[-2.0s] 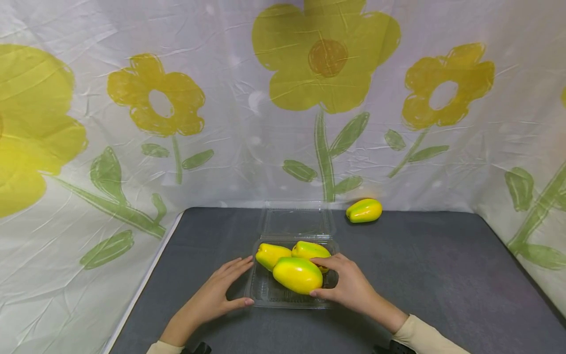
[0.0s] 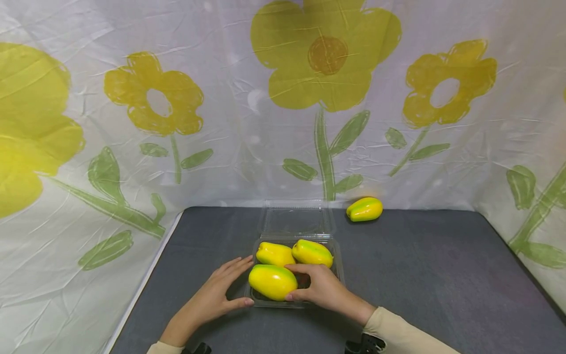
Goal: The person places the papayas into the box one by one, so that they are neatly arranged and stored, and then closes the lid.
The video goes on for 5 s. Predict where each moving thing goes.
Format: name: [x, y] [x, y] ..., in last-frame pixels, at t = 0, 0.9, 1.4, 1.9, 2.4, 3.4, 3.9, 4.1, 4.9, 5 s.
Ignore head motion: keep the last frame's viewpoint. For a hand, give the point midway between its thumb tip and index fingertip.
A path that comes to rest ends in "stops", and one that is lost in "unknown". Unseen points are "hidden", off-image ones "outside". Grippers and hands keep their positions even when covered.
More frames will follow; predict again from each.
right hand: [279, 281] [279, 280] [281, 280] [290, 277] [315, 261] [351, 239] [362, 227] [364, 223] [366, 208] [366, 207]

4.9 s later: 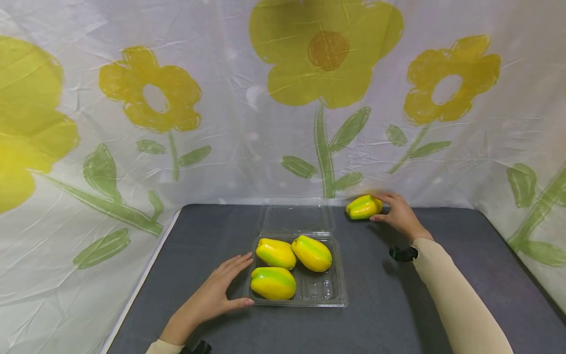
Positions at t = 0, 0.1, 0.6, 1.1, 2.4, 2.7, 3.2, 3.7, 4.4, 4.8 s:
yellow-green papaya: [364, 206] [364, 206] [364, 207] [365, 207] [368, 210] [370, 214] [372, 218] [371, 222] [368, 233] [365, 237]
right hand: [366, 206] [366, 205] [365, 205] [365, 204] [369, 208] [370, 211] [373, 216] [373, 222] [372, 232] [369, 237]

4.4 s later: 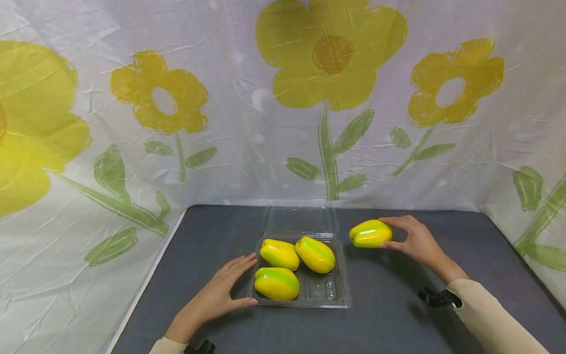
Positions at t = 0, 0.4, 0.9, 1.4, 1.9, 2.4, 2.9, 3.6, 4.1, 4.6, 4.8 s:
yellow-green papaya: [371, 234] [368, 239] [362, 244] [356, 250] [349, 257] [342, 263] [333, 268] [322, 275] [318, 278] stops
right hand: [375, 233] [373, 238] [367, 243] [360, 250] [353, 256] [344, 261] [335, 267] [325, 275] [320, 278] stops

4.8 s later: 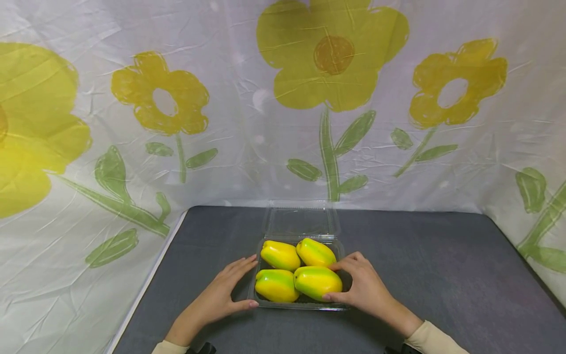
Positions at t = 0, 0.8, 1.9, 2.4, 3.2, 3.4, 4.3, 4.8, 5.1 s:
right hand: [320, 282] [320, 284] [321, 283] [332, 260] [336, 232] [334, 228] [332, 225] [333, 220] [334, 219]

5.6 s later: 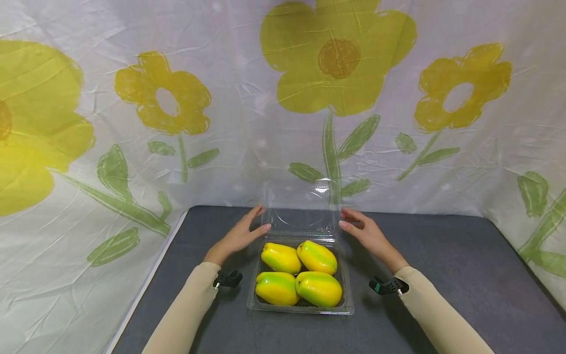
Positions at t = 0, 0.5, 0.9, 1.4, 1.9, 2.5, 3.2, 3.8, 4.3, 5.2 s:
right hand: [336, 216] [337, 211] [339, 208] [342, 211] [345, 219] [350, 236] [353, 250] [351, 263] [348, 272] [342, 286]

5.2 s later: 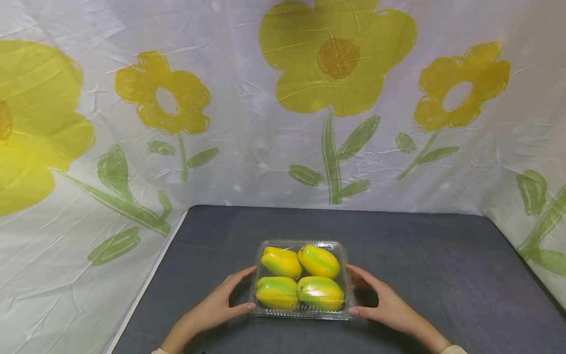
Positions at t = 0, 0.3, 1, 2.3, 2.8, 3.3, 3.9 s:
yellow-green papaya: [278, 293] [278, 293] [278, 293] [278, 291] [277, 274] [281, 253] [282, 242]
yellow-green papaya: [321, 294] [321, 294] [321, 294] [320, 292] [318, 276] [318, 254] [318, 243]
clear plastic clamshell box: [302, 280] [302, 280] [301, 280] [302, 278] [300, 262] [302, 241] [302, 231]
yellow-green papaya: [281, 262] [281, 262] [281, 262] [282, 259] [283, 246] [285, 229] [285, 219]
yellow-green papaya: [319, 262] [319, 262] [319, 262] [320, 259] [318, 247] [318, 229] [318, 219]
left hand: [252, 284] [253, 286] [254, 286] [255, 283] [259, 267] [262, 247] [264, 236]
right hand: [342, 285] [340, 286] [341, 286] [339, 286] [336, 271] [335, 250] [334, 238]

